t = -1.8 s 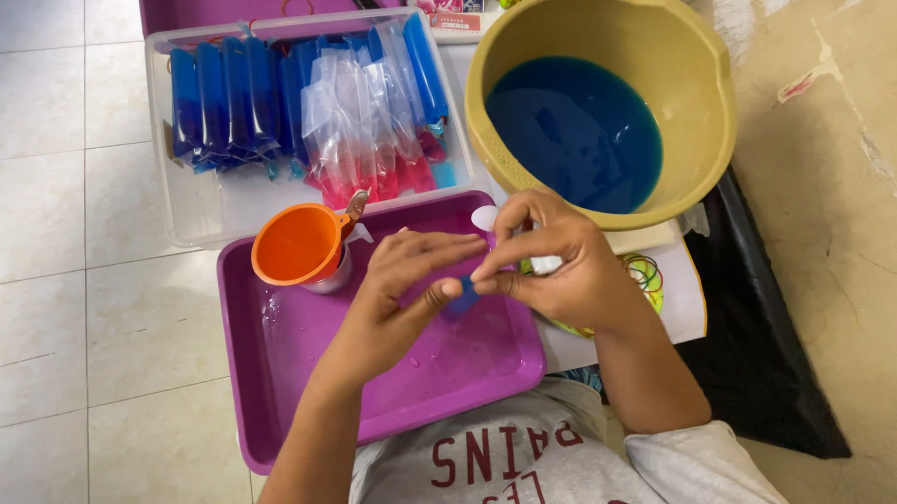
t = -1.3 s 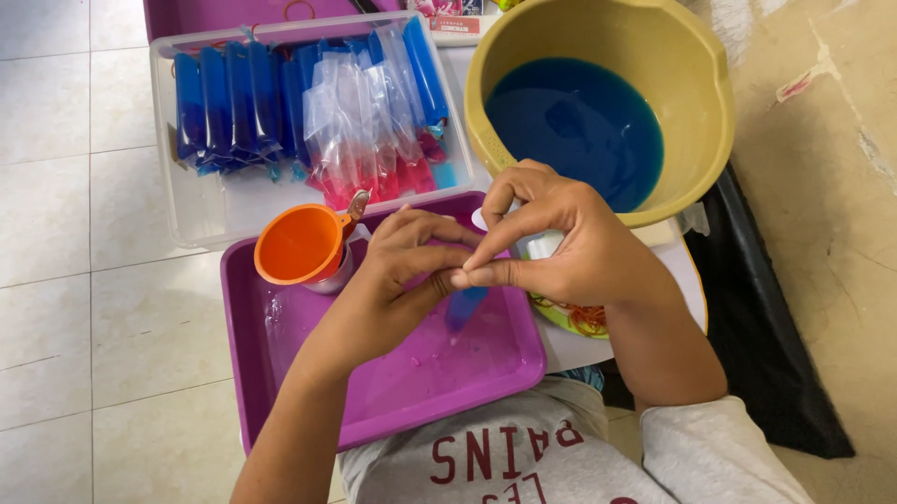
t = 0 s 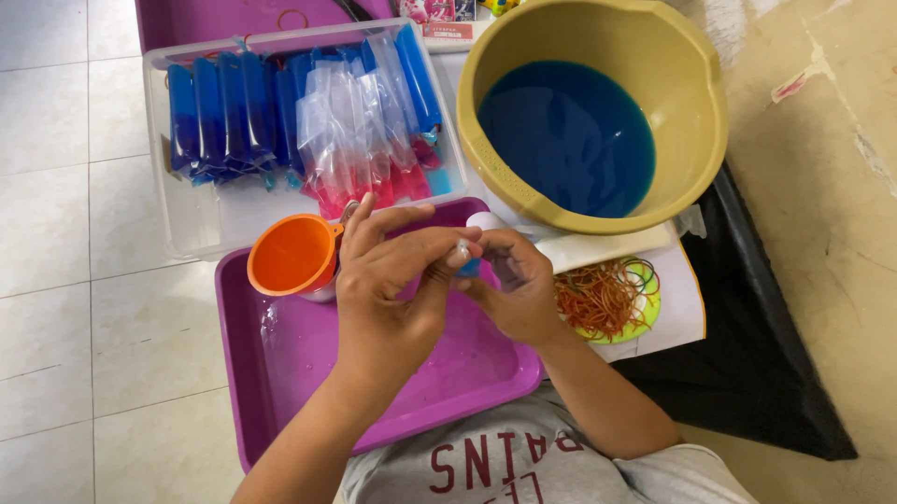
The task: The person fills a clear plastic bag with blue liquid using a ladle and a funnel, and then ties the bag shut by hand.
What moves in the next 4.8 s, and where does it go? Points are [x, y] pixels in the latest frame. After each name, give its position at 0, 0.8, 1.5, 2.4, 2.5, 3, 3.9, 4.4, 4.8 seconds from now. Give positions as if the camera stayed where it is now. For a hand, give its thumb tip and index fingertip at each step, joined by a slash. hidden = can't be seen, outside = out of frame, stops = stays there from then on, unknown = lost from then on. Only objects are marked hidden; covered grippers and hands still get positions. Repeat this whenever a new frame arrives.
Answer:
clear plastic bag of blue liquid: [467, 266] [478, 299] [479, 305] [460, 301] [458, 303] [461, 322] [454, 335] [443, 296] [444, 303]
left hand: [453, 256]/[473, 254] [456, 277]/[482, 280] [450, 290]/[478, 288] [451, 289]/[468, 293] [448, 292]/[464, 297] [457, 310]/[469, 308] [448, 321]/[455, 326] [434, 275]/[437, 288] [445, 282]/[446, 291]
right hand: [455, 280]/[467, 242] [496, 288]/[457, 270] [491, 304]/[472, 277] [487, 294]/[450, 272] [480, 298]/[462, 258] [481, 320]/[461, 311] [468, 317]/[457, 311] [434, 328]/[435, 282] [454, 308]/[444, 262]

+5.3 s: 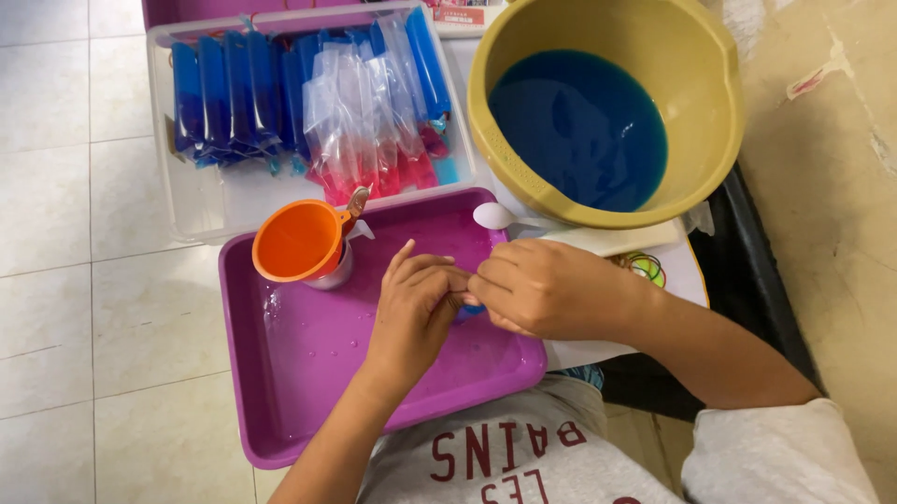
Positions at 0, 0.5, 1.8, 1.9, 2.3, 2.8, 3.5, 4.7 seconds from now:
clear plastic bag of blue liquid: [471, 308] [463, 306] [474, 331] [475, 328] [481, 321] [477, 304] [485, 297] [613, 244]
left hand: [479, 292]/[470, 296] [477, 313]/[477, 298] [465, 317]/[473, 313] [469, 315]/[474, 314] [480, 311]/[482, 309] [475, 303]/[469, 297] [484, 321]/[472, 256] [634, 286]/[645, 266]
right hand: [482, 302]/[483, 289] [482, 304]/[480, 293] [481, 328]/[483, 312] [485, 319]/[482, 302] [487, 326]/[486, 311] [492, 304]/[487, 297] [496, 293]/[506, 290] [615, 151]/[615, 159]

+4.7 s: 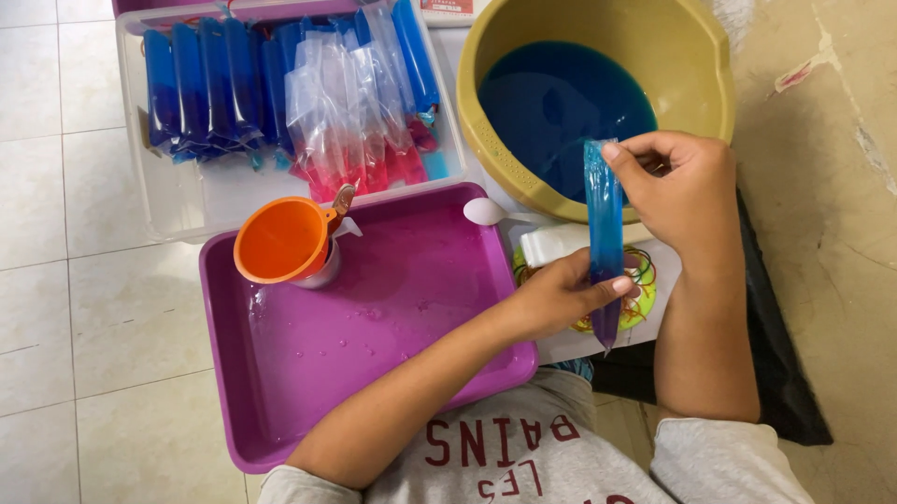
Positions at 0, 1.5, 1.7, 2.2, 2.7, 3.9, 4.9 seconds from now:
clear plastic bag of blue liquid: [605, 241] [463, 288] [459, 302] [445, 296] [453, 269] [473, 296] [459, 293]
left hand: [626, 283]/[637, 262] [476, 275]/[440, 214] [471, 279]/[465, 223] [445, 276]/[464, 273] [420, 260]/[457, 250] [449, 270]/[465, 275] [433, 257]/[457, 264]
right hand: [608, 146]/[608, 154] [460, 284]/[467, 270] [462, 277]/[469, 268] [451, 290]/[451, 277] [433, 285]/[445, 241] [471, 327]/[465, 261] [468, 296]/[460, 250]

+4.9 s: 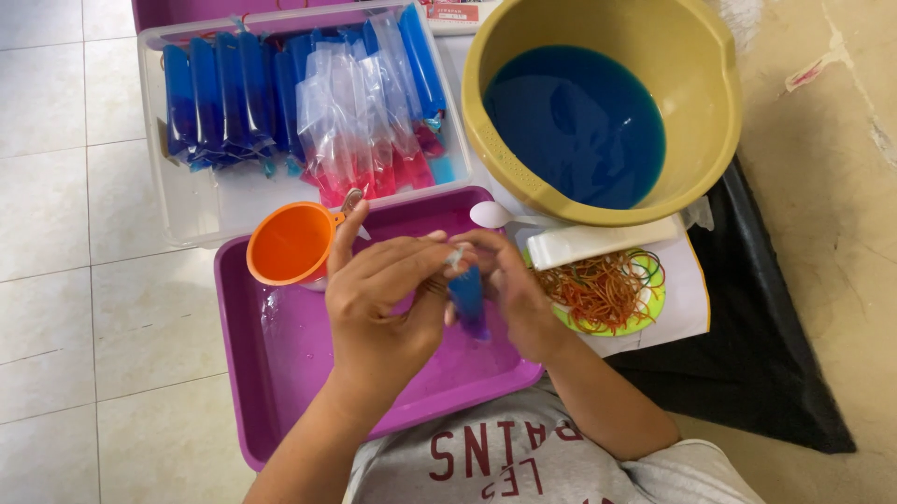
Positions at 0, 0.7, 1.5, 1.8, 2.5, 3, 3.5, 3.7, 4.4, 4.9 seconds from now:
clear plastic bag of blue liquid: [467, 295] [468, 295] [457, 296] [466, 318] [470, 317] [469, 316] [472, 315] [461, 316] stops
left hand: [441, 259]/[464, 266] [436, 262]/[457, 263] [463, 281]/[466, 286] [459, 301]/[471, 300] [474, 310]/[481, 310] [472, 302]/[478, 305] [474, 304]/[479, 305] [462, 300]/[469, 300] stops
right hand: [476, 299]/[468, 253] [473, 312]/[469, 269] [481, 284]/[469, 256] [467, 302]/[468, 298] [478, 314]/[474, 305] [577, 282]/[571, 273] [556, 273]/[553, 267] [563, 262]/[560, 253] [559, 289]/[556, 280] [568, 273]/[564, 266]

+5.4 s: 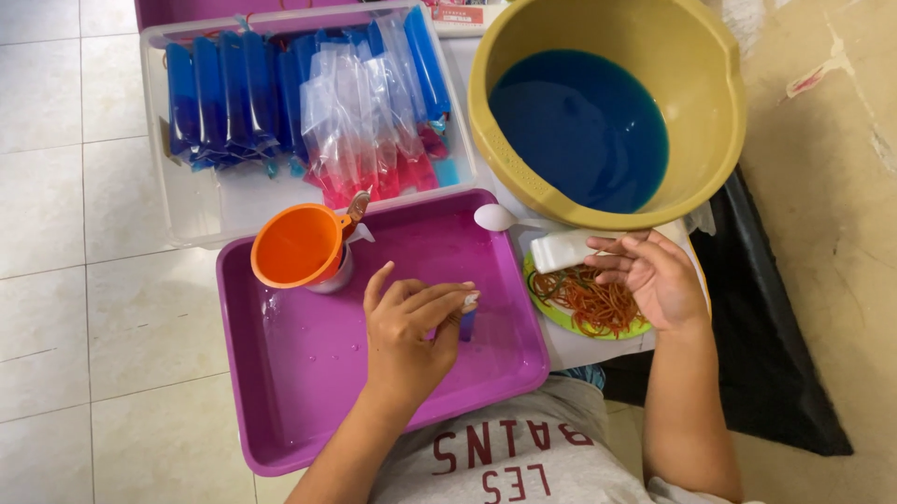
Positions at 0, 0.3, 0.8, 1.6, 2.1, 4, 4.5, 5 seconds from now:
thin orange rubber band: [603, 252] [610, 255] [604, 267] [566, 231] [479, 342] [486, 308] [475, 300] [482, 295]
right hand: [628, 241]/[618, 245] [638, 238]/[611, 236] [612, 260]/[609, 250] [558, 253]/[573, 206] [502, 337]/[492, 331] [509, 355]/[504, 318] [476, 314]/[481, 289] [574, 300]/[558, 257]

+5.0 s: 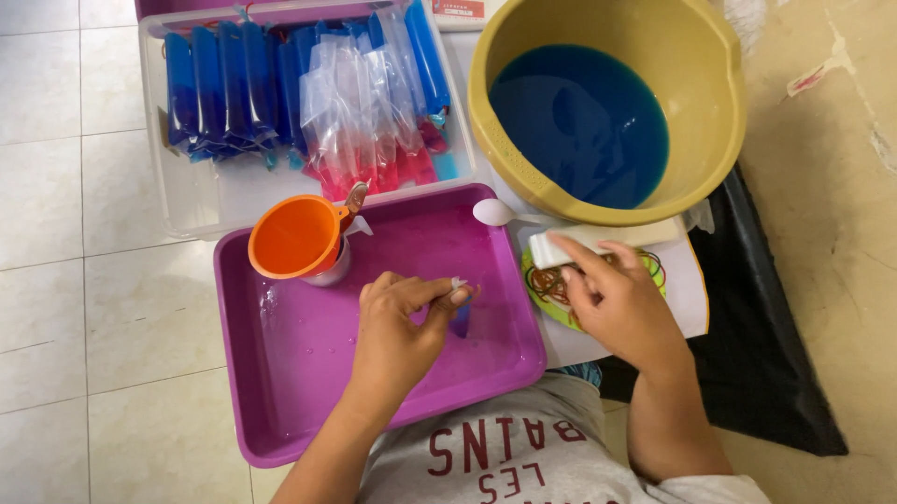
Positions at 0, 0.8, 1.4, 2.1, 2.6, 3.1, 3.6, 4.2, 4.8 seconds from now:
clear plastic bag of blue liquid: [460, 311] [456, 311] [467, 305] [456, 308] [500, 340] [524, 296] [542, 351] [487, 328] [475, 354]
thin orange rubber band: [479, 288] [463, 286] [473, 281] [467, 282] [477, 275] [474, 289] [513, 294] [518, 291] [475, 335]
left hand: [466, 292]/[464, 289] [457, 290]/[455, 281] [460, 300]/[471, 296] [442, 293]/[461, 293] [445, 282]/[480, 283] [426, 257]/[463, 264] [518, 326]/[513, 305] [468, 294]/[474, 298] [467, 343]/[485, 362]
right hand: [571, 295]/[556, 251] [458, 300]/[463, 295] [476, 269]/[470, 268] [471, 287]/[473, 282] [480, 275]/[470, 275] [502, 310]/[498, 316] [499, 288]/[513, 311] [543, 281]/[538, 301] [481, 324]/[457, 315]

